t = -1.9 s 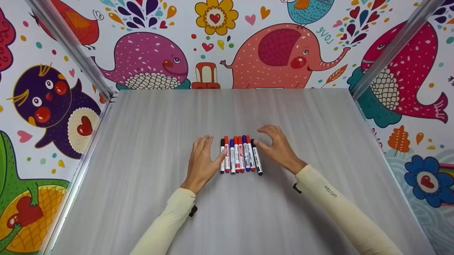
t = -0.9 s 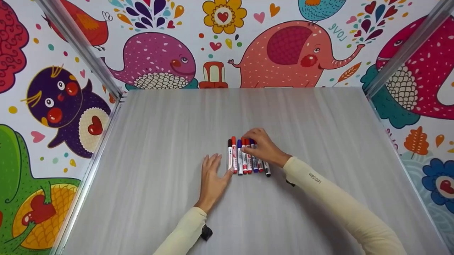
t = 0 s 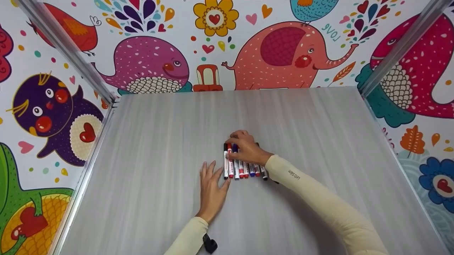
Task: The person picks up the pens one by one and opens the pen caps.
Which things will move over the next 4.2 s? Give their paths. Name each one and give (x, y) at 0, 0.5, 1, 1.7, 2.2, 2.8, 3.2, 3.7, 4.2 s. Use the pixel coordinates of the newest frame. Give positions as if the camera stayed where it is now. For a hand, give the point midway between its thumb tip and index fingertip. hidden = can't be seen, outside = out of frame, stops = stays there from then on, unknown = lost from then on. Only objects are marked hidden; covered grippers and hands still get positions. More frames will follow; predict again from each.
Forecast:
white marker with black tip: (226, 163) (226, 163) (225, 158) (232, 152) (240, 153) (247, 158) (247, 158) (250, 161) (251, 159)
black marker cap: (226, 147) (226, 147) (231, 140) (249, 140) (260, 147) (266, 156) (268, 157) stops
left hand: (227, 177) (227, 176) (222, 171) (225, 159) (233, 159) (239, 161) (242, 161) (250, 163) (251, 161)
right hand: (225, 152) (224, 152) (231, 145) (251, 144) (260, 150) (263, 160) (263, 162) stops

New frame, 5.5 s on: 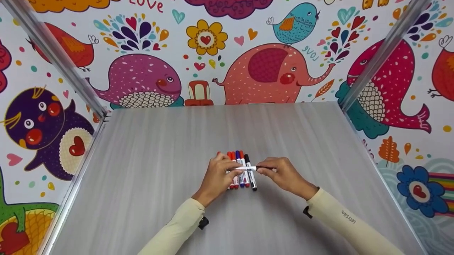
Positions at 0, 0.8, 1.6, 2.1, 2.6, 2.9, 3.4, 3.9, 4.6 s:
white marker with black tip: (243, 169) (241, 169) (240, 172) (243, 171) (218, 155) (198, 156) (183, 161) (178, 164) (179, 167)
black marker cap: (259, 168) (256, 168) (257, 171) (260, 170) (279, 147) (281, 152) (288, 162) (295, 165) (295, 165)
left hand: (243, 172) (240, 174) (240, 177) (243, 178) (211, 164) (196, 166) (182, 171) (176, 176) (177, 176)
right hand: (255, 173) (254, 176) (254, 178) (257, 175) (277, 152) (278, 158) (285, 168) (292, 170) (292, 169)

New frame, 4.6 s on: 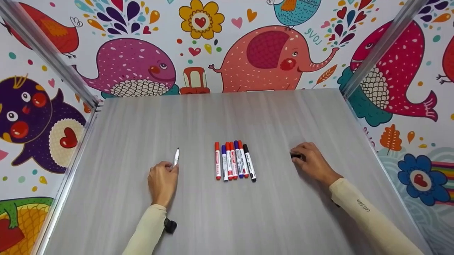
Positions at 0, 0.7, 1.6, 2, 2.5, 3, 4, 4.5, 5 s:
white marker with red tip: (218, 163) (218, 163) (218, 163) (218, 163) (218, 163) (218, 163) (213, 146) (224, 149) (239, 153)
red marker cap: (217, 146) (217, 146) (217, 146) (217, 146) (217, 146) (217, 146) (222, 137) (241, 146) (257, 156)
left hand: (174, 168) (195, 168) (215, 170) (218, 171) (219, 173) (217, 170) (209, 158) (223, 155) (237, 159)
right hand: (292, 159) (273, 149) (234, 143) (230, 145) (226, 148) (219, 147) (222, 143) (244, 146) (256, 161)

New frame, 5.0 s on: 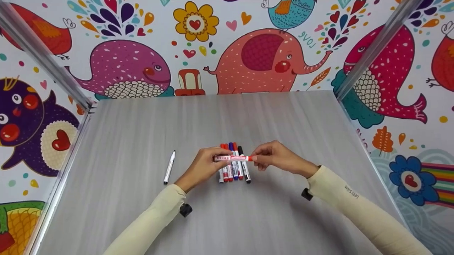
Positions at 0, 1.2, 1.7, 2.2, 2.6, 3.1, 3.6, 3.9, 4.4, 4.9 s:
white marker with red tip: (232, 158) (236, 156) (237, 156) (179, 138) (169, 142) (167, 153) (167, 161) stops
red marker cap: (252, 159) (255, 156) (255, 155) (307, 126) (301, 137) (295, 155) (293, 164) (293, 164) stops
left hand: (232, 162) (235, 160) (234, 160) (170, 146) (165, 153) (164, 162) (164, 170) (164, 172) (164, 173) (162, 170)
right hand: (250, 163) (251, 163) (251, 162) (301, 132) (296, 141) (290, 161) (291, 170) (291, 169) (290, 168) (287, 163)

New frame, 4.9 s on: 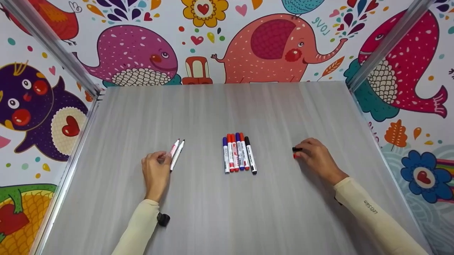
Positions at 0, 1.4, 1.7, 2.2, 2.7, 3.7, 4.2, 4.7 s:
white marker with blue tip: (226, 157) (226, 157) (226, 157) (226, 157) (222, 149) (231, 148) (241, 151) (244, 155)
blue marker cap: (225, 141) (225, 141) (225, 141) (224, 141) (227, 131) (251, 146) (260, 151) (258, 153)
left hand: (168, 158) (224, 166) (226, 167) (226, 167) (221, 159) (231, 153) (239, 155) (242, 158)
right hand: (294, 155) (232, 144) (225, 144) (221, 145) (225, 134) (250, 149) (255, 158) (253, 159)

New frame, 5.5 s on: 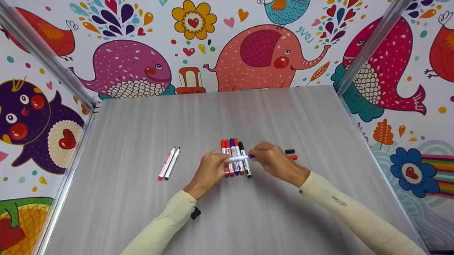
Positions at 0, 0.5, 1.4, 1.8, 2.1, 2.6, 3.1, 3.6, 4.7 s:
white marker with blue tip: (236, 159) (209, 151) (176, 153) (163, 156) (162, 159) (164, 160) (164, 161) (165, 161) (162, 165)
blue marker cap: (251, 157) (277, 140) (290, 143) (293, 145) (291, 146) (287, 148) (287, 148) (286, 148) (290, 148)
left hand: (229, 162) (209, 157) (174, 161) (161, 164) (159, 166) (162, 167) (162, 167) (161, 166) (202, 166)
right hand: (251, 159) (271, 146) (288, 148) (292, 148) (290, 149) (287, 150) (287, 150) (286, 147) (252, 143)

